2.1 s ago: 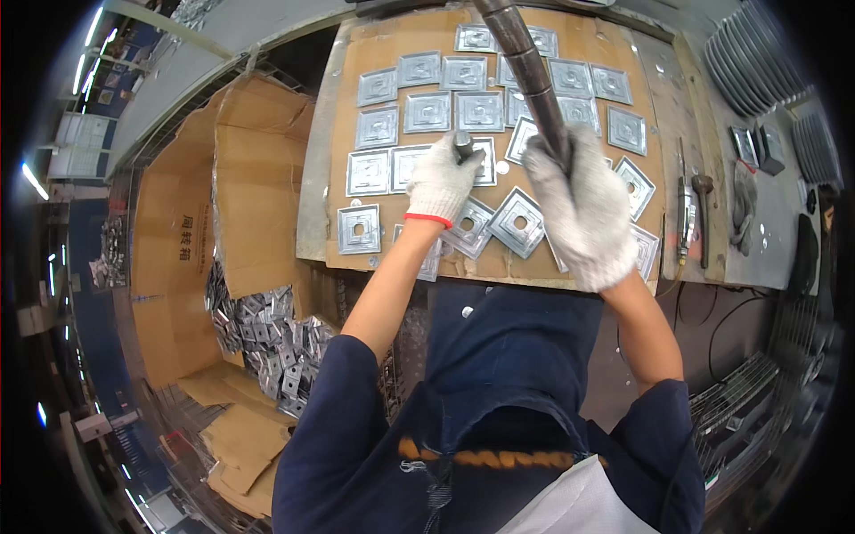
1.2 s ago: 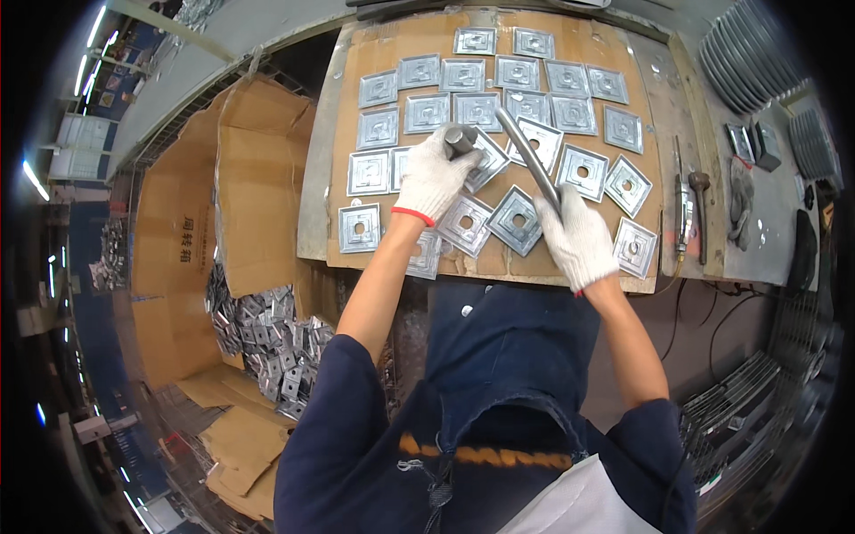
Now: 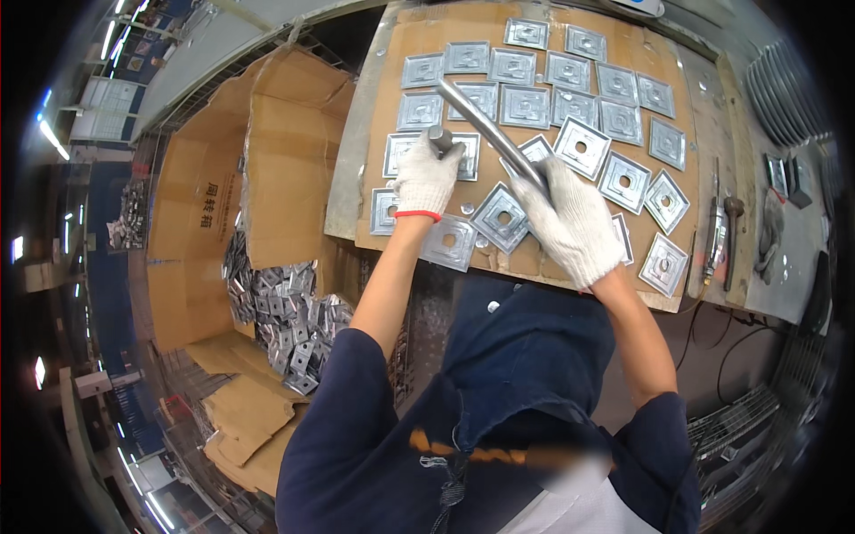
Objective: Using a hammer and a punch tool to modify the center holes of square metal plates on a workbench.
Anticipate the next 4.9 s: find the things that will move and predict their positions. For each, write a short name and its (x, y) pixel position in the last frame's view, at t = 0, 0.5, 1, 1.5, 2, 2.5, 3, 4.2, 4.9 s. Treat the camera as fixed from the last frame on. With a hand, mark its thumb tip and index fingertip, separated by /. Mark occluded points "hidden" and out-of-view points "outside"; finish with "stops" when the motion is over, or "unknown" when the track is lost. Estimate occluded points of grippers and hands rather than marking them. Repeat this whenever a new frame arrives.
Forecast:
long steel hammering rod: (497, 139) (488, 127) (513, 152) (502, 160) (557, 218) (528, 224) (368, 94) (495, 188) (513, 197)
short steel punch: (440, 140) (447, 138) (444, 138) (438, 135) (367, 142) (384, 147) (390, 143) (390, 91) (408, 93)
left hand: (461, 147)/(444, 142) (465, 145)/(449, 144) (466, 145)/(457, 135) (467, 142)/(452, 129) (391, 137)/(376, 136) (403, 146)/(385, 147) (407, 147)/(390, 147) (414, 93)/(399, 96) (427, 96)/(408, 101)
right hand: (513, 182)/(531, 182) (505, 169)/(531, 170) (525, 193)/(543, 196) (518, 197)/(539, 196) (565, 254)/(577, 249) (540, 255)/(554, 251) (396, 147)/(423, 136) (509, 215)/(528, 211) (525, 222)/(537, 219)

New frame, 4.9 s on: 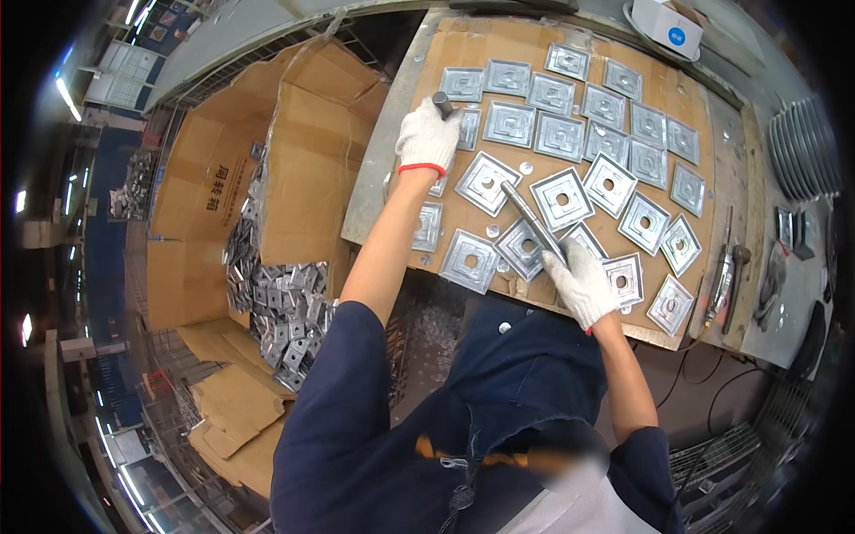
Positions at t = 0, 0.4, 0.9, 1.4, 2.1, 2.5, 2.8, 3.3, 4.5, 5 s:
long steel hammering rod: (536, 226) (472, 45) (500, 102) (512, 124) (602, 181) (569, 170) (544, 59) (559, 86) (611, 168) (620, 176)
short steel punch: (442, 105) (447, 105) (439, 105) (417, 90) (506, 98) (498, 98) (500, 99) (502, 100) (551, 101) (551, 107)
left hand: (461, 112)/(441, 114) (462, 117)/(445, 113) (459, 111)/(439, 113) (445, 95)/(430, 98) (523, 111)/(504, 104) (517, 111)/(502, 108) (518, 114)/(500, 109) (521, 111)/(501, 108) (570, 115)/(550, 110) (569, 125)/(546, 116)
right hand: (546, 251)/(556, 249) (480, 103)/(501, 105) (513, 140)/(537, 145) (522, 155)/(541, 165) (604, 211)/(610, 214) (577, 197)/(587, 206) (558, 109)/(568, 109) (569, 125)/(586, 134) (618, 197)/(621, 205) (626, 206)/(629, 209)

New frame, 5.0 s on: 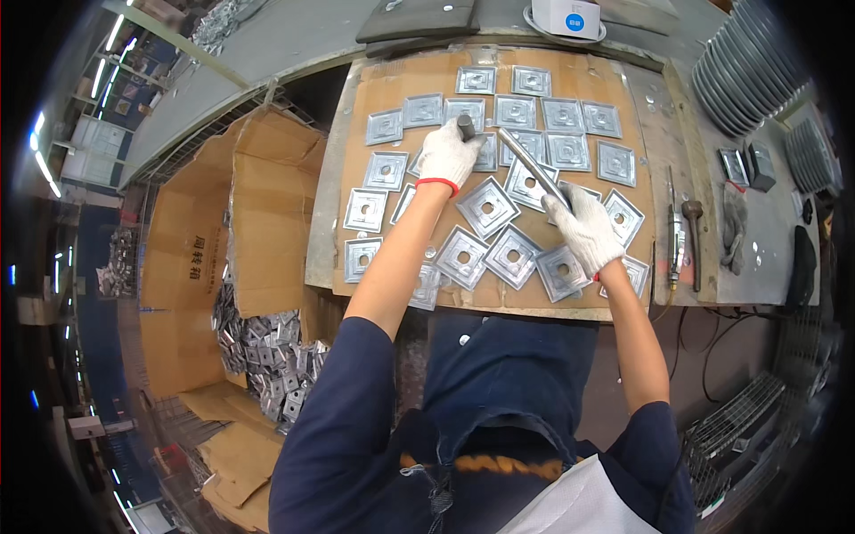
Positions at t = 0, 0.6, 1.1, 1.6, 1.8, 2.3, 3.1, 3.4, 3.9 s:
long steel hammering rod: (536, 171) (490, 127) (517, 182) (484, 147) (528, 159) (590, 209) (570, 54) (540, 115) (566, 167)
short steel punch: (465, 127) (466, 127) (456, 123) (433, 132) (441, 118) (513, 120) (515, 122) (521, 125) (513, 106)
square metal plate: (481, 152) (481, 152) (476, 146) (460, 171) stops
left hand: (484, 138)/(463, 136) (484, 139)/(465, 139) (468, 136)/(456, 133) (454, 145)/(442, 135) (467, 129)/(450, 124) (527, 131)/(507, 128) (531, 137)/(513, 131) (532, 139)/(513, 131) (527, 121)/(511, 113)
right hand: (545, 196)/(556, 199) (509, 148)/(529, 150) (528, 205)/(546, 207) (496, 171)/(518, 177) (538, 183)/(552, 194) (594, 234)/(602, 239) (570, 109)/(580, 111) (552, 146)/(572, 153) (573, 199)/(586, 200)

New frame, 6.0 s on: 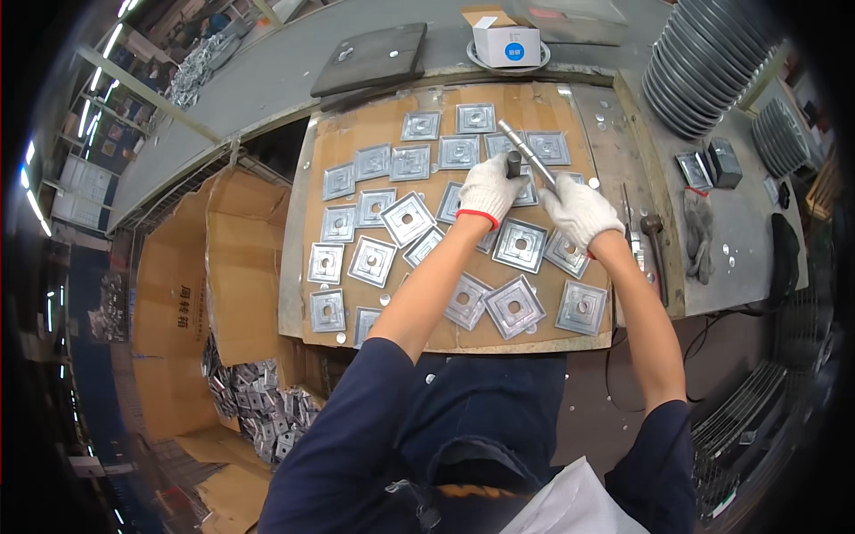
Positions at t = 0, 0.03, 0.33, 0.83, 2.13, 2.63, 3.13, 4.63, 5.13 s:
long steel hammering rod: (530, 158) (535, 156) (577, 147) (576, 196) (568, 147) (544, 183) (571, 199) (627, 199) (590, 180)
short steel punch: (513, 163) (515, 164) (503, 157) (502, 160) (508, 163) (505, 167) (494, 151) (573, 172) (568, 175)
left hand: (526, 180)/(511, 172) (528, 181)/(512, 173) (523, 175)/(504, 169) (520, 175)/(499, 170) (523, 178)/(508, 169) (517, 183)/(507, 168) (509, 168)/(500, 158) (580, 190)/(560, 176) (577, 190)/(564, 176)
right hand: (548, 175)/(564, 181) (551, 180)/(568, 187) (579, 191)/(592, 197) (579, 228)/(590, 238) (574, 189)/(586, 196) (551, 216)/(563, 224) (575, 229)/(585, 235) (625, 226)/(633, 225) (600, 211)/(618, 221)

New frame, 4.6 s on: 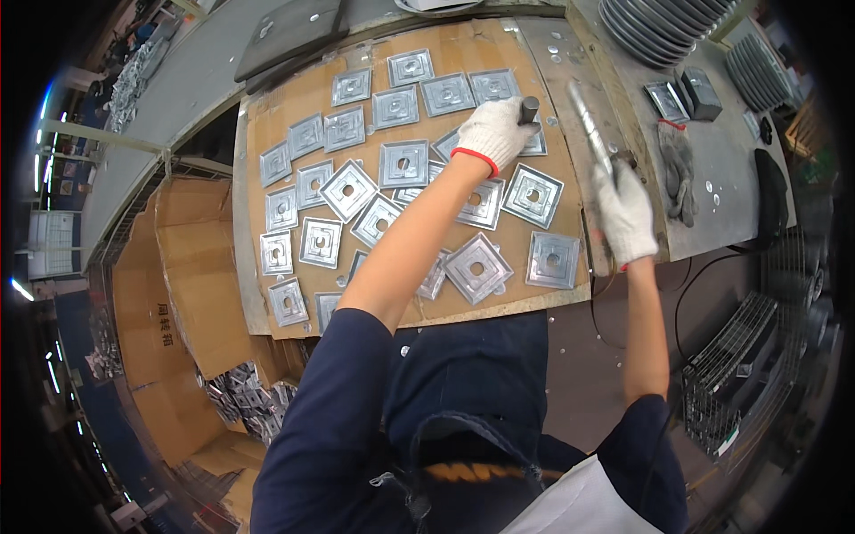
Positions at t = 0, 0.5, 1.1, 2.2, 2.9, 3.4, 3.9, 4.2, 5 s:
long steel hammering rod: (593, 136) (548, 117) (567, 145) (563, 161) (560, 160) (560, 163) (560, 163) (560, 163) (506, 51)
short steel punch: (528, 111) (523, 114) (530, 98) (457, 108) (464, 129) (484, 55) (498, 58) (488, 61) (498, 63)
square metal plate: (450, 147) (450, 147) (450, 147) (450, 147) (470, 141) (463, 142) stops
left hand: (538, 129)/(514, 116) (534, 130)/(519, 116) (537, 119)/(524, 101) (468, 125)/(449, 116) (464, 150)/(455, 133) (498, 70)/(479, 58) (502, 76)/(496, 61) (501, 79)/(490, 67) (512, 75)/(494, 68)
right hand: (594, 167)/(603, 163) (562, 152)/(586, 161) (569, 180)/(583, 187) (566, 191)/(582, 197) (564, 190)/(581, 196) (564, 194)/(579, 203) (563, 195)/(578, 205) (563, 196)/(579, 203) (516, 74)/(540, 85)

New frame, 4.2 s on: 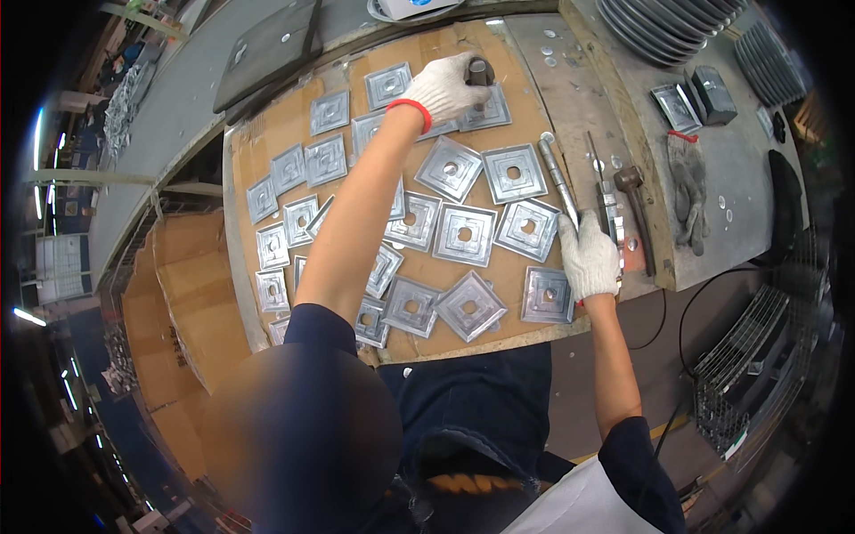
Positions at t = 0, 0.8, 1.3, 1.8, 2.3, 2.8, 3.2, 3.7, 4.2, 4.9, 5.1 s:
long steel hammering rod: (561, 182) (493, 65) (575, 60) (540, 92) (542, 133) (552, 123) (531, 110) (560, 130) stops
short steel punch: (477, 72) (488, 73) (480, 73) (493, 77) (498, 67) (482, 60) (499, 77) (409, 79) (425, 82) (424, 79) (434, 82)
square metal plate: (485, 108) (485, 108) (485, 108) (503, 113) (496, 108) (499, 104) (505, 119) (503, 130) stops
left hand: (492, 93)/(480, 77) (504, 87)/(485, 77) (499, 86)/(473, 77) (507, 95)/(494, 77) (505, 89)/(490, 74) (498, 79)/(480, 63) (509, 98)/(494, 77) (433, 91)/(406, 81) (449, 94)/(420, 77) (446, 93)/(424, 83) (450, 98)/(431, 86)
right hand: (564, 219)/(582, 223) (505, 94)/(534, 100) (574, 107)/(593, 119) (544, 132)/(564, 144) (552, 166)/(573, 175) (547, 169)/(567, 177) (534, 134)/(558, 143) (560, 157)/(579, 168) stops

